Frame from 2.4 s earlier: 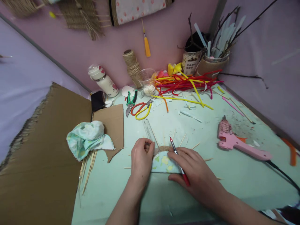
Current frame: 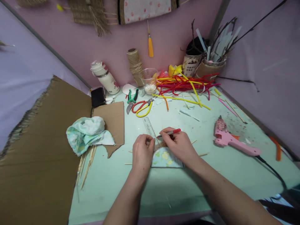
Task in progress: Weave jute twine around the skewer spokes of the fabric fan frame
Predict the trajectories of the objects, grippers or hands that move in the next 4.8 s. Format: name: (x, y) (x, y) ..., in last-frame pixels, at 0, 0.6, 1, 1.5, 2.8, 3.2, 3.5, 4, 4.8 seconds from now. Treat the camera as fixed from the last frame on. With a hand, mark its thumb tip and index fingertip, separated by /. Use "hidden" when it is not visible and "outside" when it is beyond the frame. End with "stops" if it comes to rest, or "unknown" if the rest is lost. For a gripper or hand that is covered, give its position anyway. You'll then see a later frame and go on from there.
clear plastic ruler: (150, 131) (150, 132) (151, 131) (151, 132) (151, 132) (146, 133) (144, 133) (146, 132) (149, 131)
red pen: (169, 133) (170, 133) (169, 134) (169, 134) (168, 134) (172, 148) (172, 154) (170, 156) (170, 156)
left hand: (152, 140)/(152, 141) (153, 139)/(153, 141) (152, 139)/(152, 141) (153, 139)/(153, 141) (153, 139)/(153, 141) (148, 137)/(148, 138) (146, 136)/(145, 137) (148, 139)/(149, 139) (150, 138)/(151, 139)
right hand: (163, 133)/(161, 139) (164, 133)/(162, 139) (163, 134)/(160, 139) (164, 133)/(162, 140) (164, 134)/(161, 139) (165, 151)/(160, 143) (166, 168)/(162, 151) (161, 167)/(160, 149) (161, 166)/(159, 147)

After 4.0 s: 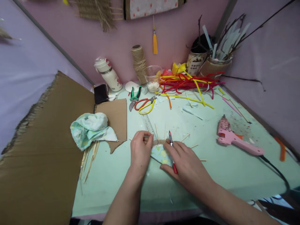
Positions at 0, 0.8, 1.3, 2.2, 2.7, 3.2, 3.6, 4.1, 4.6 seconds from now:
floral fabric fan frame with skewer spokes: (162, 154) (163, 154) (164, 154) (167, 157) stops
red pen: (172, 153) (172, 153) (173, 152) (173, 128) (171, 129) stops
right hand: (163, 164)/(163, 146) (163, 162)/(162, 144) (164, 166)/(162, 143) (167, 129)/(167, 131) stops

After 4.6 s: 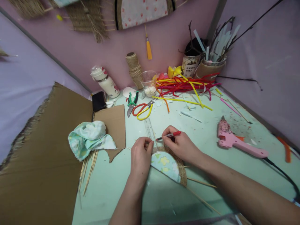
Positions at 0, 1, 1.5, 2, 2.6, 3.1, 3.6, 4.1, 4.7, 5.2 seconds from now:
floral fabric fan frame with skewer spokes: (167, 164) (167, 164) (167, 164) (163, 162) stops
clear plastic ruler: (150, 134) (151, 134) (151, 134) (143, 133) (145, 135) (146, 132) stops
red pen: (168, 136) (170, 135) (170, 135) (167, 152) (167, 151) (166, 149) (166, 150) (166, 150) stops
left hand: (151, 142)/(152, 143) (151, 142)/(152, 142) (151, 142)/(152, 142) (143, 137)/(141, 137) (146, 140)/(145, 139) (147, 140)/(148, 139) stops
right hand: (164, 136)/(164, 139) (166, 137)/(165, 138) (166, 137)/(165, 138) (171, 183)/(162, 161) (165, 179)/(162, 156) (164, 178)/(163, 156) (164, 178)/(163, 157) (165, 173)/(162, 158) (165, 174)/(162, 160) (166, 176)/(161, 158)

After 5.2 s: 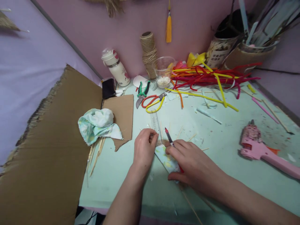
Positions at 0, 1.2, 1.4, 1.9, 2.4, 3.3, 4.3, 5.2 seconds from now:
floral fabric fan frame with skewer spokes: (169, 159) (168, 160) (169, 160) (168, 163) (168, 164) (173, 169) stops
red pen: (172, 146) (173, 148) (173, 149) (171, 152) (174, 155) (181, 140) stops
right hand: (170, 175)/(168, 156) (170, 178)/(167, 154) (169, 177)/(166, 154) (169, 182)/(167, 159) (171, 185)/(166, 159) (173, 139)/(171, 139) stops

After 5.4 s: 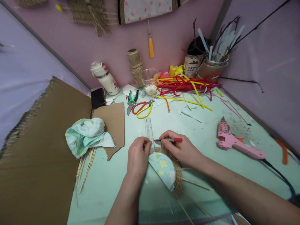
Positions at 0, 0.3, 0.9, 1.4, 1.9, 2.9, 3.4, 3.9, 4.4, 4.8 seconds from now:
clear plastic ruler: (150, 134) (149, 134) (149, 135) (149, 134) (150, 134) (150, 134) (150, 134) (139, 134) (142, 135) (144, 135)
red pen: (169, 140) (169, 140) (169, 140) (168, 140) (169, 140) (169, 140) (169, 139) (175, 142) (166, 154) (166, 154)
left hand: (149, 142)/(150, 143) (149, 142)/(150, 143) (149, 142)/(150, 143) (149, 142)/(151, 142) (149, 142)/(150, 143) (149, 142)/(151, 143) (149, 142)/(151, 143) (140, 137)/(139, 136) (141, 139)/(141, 139) (145, 141)/(146, 141)
right hand: (164, 140)/(161, 142) (163, 140)/(160, 142) (163, 140)/(160, 142) (164, 140)/(160, 142) (164, 140)/(161, 142) (164, 140)/(161, 142) (164, 140)/(162, 142) (165, 156)/(161, 146) (166, 186)/(158, 159) (165, 184)/(159, 159)

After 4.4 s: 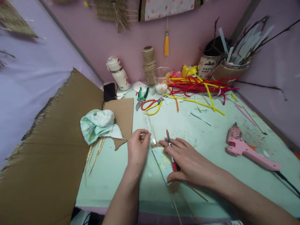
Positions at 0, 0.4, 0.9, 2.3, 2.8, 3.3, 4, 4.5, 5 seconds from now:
red pen: (172, 151) (172, 151) (172, 152) (176, 138) stops
left hand: (149, 134)/(148, 134) (152, 137)/(152, 137) (153, 136)/(154, 137) stops
right hand: (169, 182)/(163, 155) (168, 179)/(164, 155) (168, 179)/(165, 155) (170, 137)/(163, 137) stops

